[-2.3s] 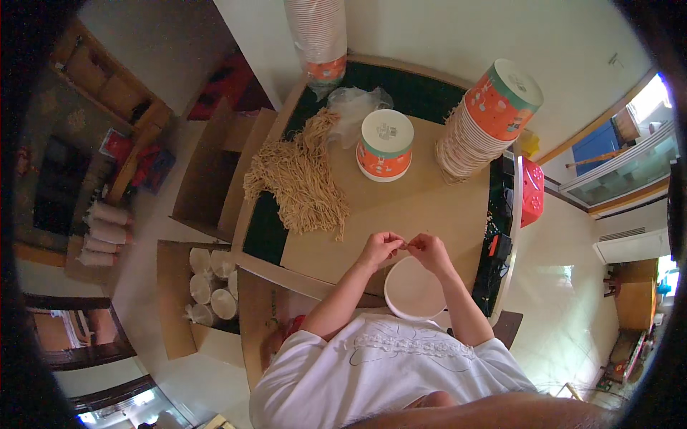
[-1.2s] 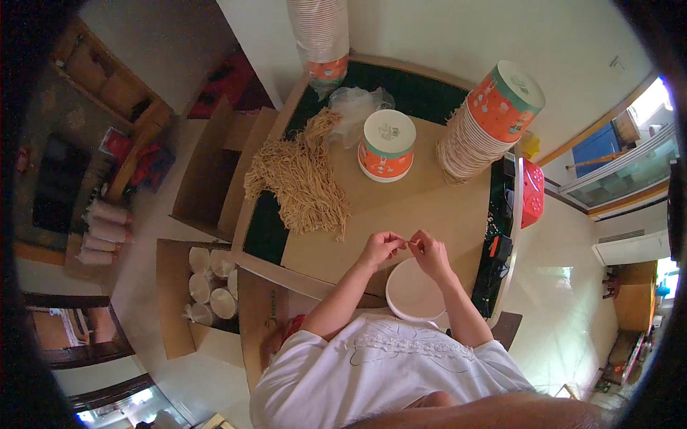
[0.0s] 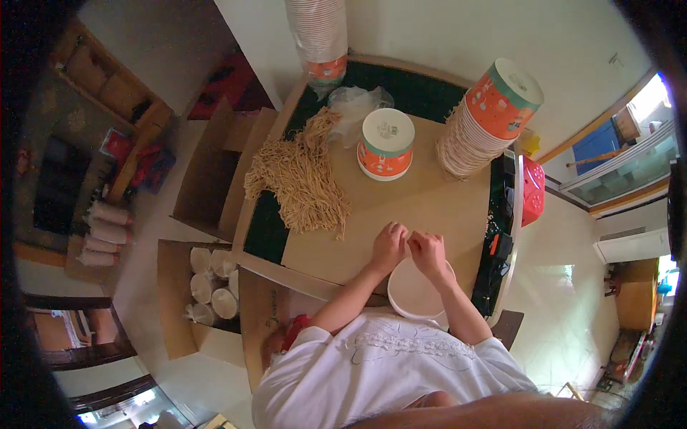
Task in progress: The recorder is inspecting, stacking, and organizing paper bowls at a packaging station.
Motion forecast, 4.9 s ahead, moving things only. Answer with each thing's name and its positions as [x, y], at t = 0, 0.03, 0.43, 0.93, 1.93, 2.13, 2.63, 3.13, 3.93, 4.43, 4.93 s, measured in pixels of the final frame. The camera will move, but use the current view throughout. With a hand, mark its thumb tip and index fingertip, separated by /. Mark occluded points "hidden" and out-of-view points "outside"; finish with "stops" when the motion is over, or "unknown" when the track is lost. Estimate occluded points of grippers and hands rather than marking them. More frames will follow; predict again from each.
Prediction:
orange and green paper bowl: [420, 289] [420, 289] [421, 285] [422, 283] [413, 287] [414, 287] [413, 287] [412, 274] [393, 248] [403, 261] [411, 256]
tan twine handle: [408, 240] [409, 240] [414, 233] [418, 233] [417, 244] [418, 246] [418, 245] [436, 242] [506, 254] [479, 265] [393, 249]
left hand: [404, 232]/[403, 233] [405, 232]/[404, 233] [410, 226]/[409, 225] [413, 226]/[411, 225] [414, 241]/[414, 240] [413, 242]/[411, 240] [412, 240]/[410, 239] [394, 225]/[388, 213] [359, 253]/[359, 237] [370, 255]/[374, 239] [385, 245]/[387, 242]
right hand: [411, 240]/[414, 239] [412, 239]/[415, 238] [417, 230]/[414, 236] [421, 233]/[421, 238] [419, 244]/[416, 248] [420, 248]/[419, 252] [420, 248]/[418, 253] [433, 242]/[428, 245] [549, 244]/[546, 242] [495, 237]/[492, 235] [400, 249]/[400, 253]

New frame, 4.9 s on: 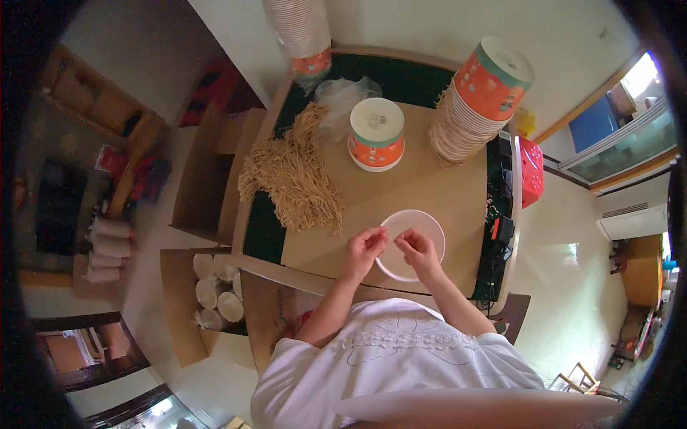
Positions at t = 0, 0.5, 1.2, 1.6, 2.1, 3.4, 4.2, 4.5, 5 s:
orange and green paper bowl: [410, 246] [410, 246] [410, 245] [410, 245] [419, 247] [411, 271] stops
tan twine handle: [391, 240] [389, 218] [391, 219] [391, 220] [395, 229] [402, 227] [409, 227] [410, 228] [404, 237]
left hand: [383, 237]/[385, 233] [375, 213]/[379, 210] [381, 217]/[391, 209] [382, 220]/[392, 215] [389, 224]/[389, 221] [402, 217]/[403, 218] [407, 228]/[407, 229] [407, 226]/[406, 228] [395, 222]/[395, 218]
right hand: [398, 240]/[398, 243] [398, 223]/[399, 229] [397, 222]/[399, 227] [396, 222]/[396, 226] [399, 235]/[401, 231] [404, 229]/[407, 231] [409, 211]/[414, 225] [411, 221]/[414, 229] [409, 235]/[408, 234]

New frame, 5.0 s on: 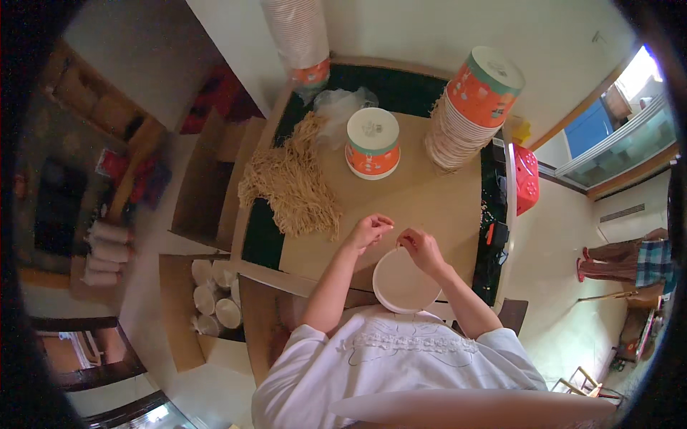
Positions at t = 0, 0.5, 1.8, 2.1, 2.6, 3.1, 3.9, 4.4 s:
left hand: [391, 228]/[391, 224] [397, 240]/[398, 241] [400, 246]/[399, 244] [399, 247]/[400, 243] [397, 238]/[399, 241] stops

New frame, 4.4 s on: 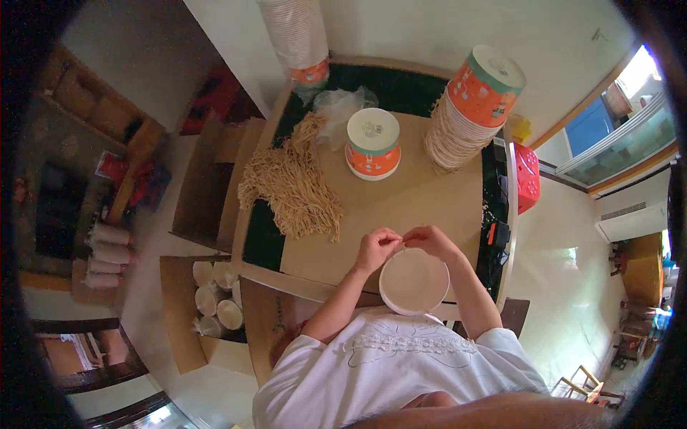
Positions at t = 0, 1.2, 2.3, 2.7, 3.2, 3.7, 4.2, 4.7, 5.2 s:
tan twine handle: [404, 242] [404, 247] [402, 247] [401, 246] [401, 245] [403, 244] [397, 246] [397, 244] [405, 257]

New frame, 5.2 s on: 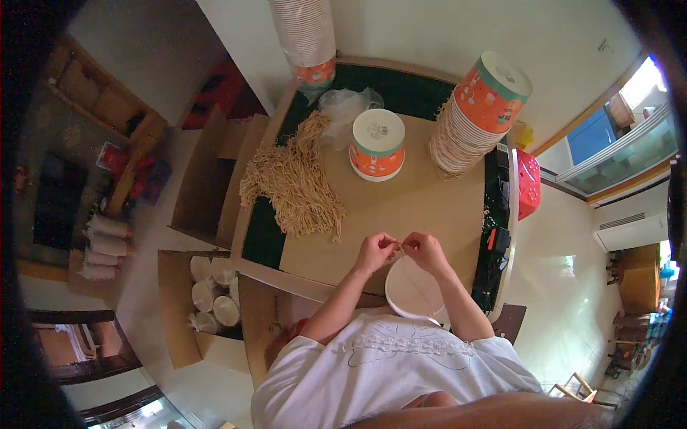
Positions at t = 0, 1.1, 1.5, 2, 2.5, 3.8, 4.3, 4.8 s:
tan twine handle: [406, 260] [405, 260] [405, 260] [409, 258] [396, 270] [403, 274] [398, 271] [408, 273]
left hand: [395, 244]/[396, 244] [396, 242]/[398, 242] [397, 236]/[396, 236] [402, 239]/[402, 240] [384, 232]/[383, 233] [400, 238]/[400, 239] [398, 236]/[398, 235] [405, 244]/[406, 242]

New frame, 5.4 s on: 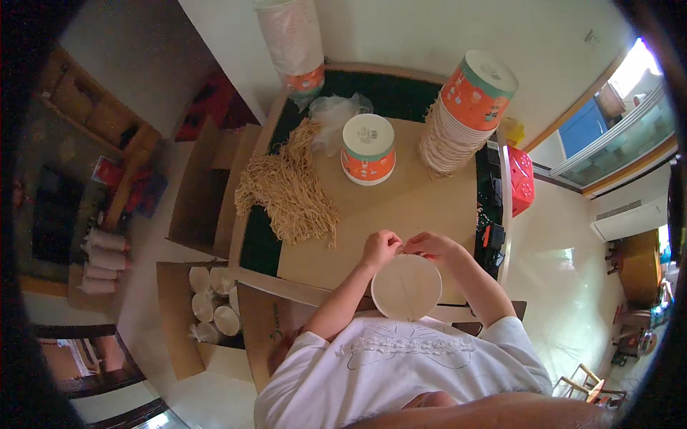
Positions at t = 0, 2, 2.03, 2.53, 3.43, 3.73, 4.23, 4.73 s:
orange and green paper bowl: [406, 286] [471, 140] [485, 119] [503, 69] [483, 86] stops
left hand: [399, 242]/[397, 242] [381, 245]/[383, 232] [375, 241]/[377, 229] [368, 234]/[370, 226] [374, 233]/[376, 226] [402, 200]/[405, 192] [444, 143]/[450, 126] [440, 152]/[437, 134]
right hand: [408, 250]/[407, 254] [519, 169]/[521, 149] [539, 156]/[545, 137] [544, 89]/[543, 76] [518, 100]/[514, 84] [493, 126]/[494, 114] [472, 135]/[475, 133] [472, 134]/[474, 132]

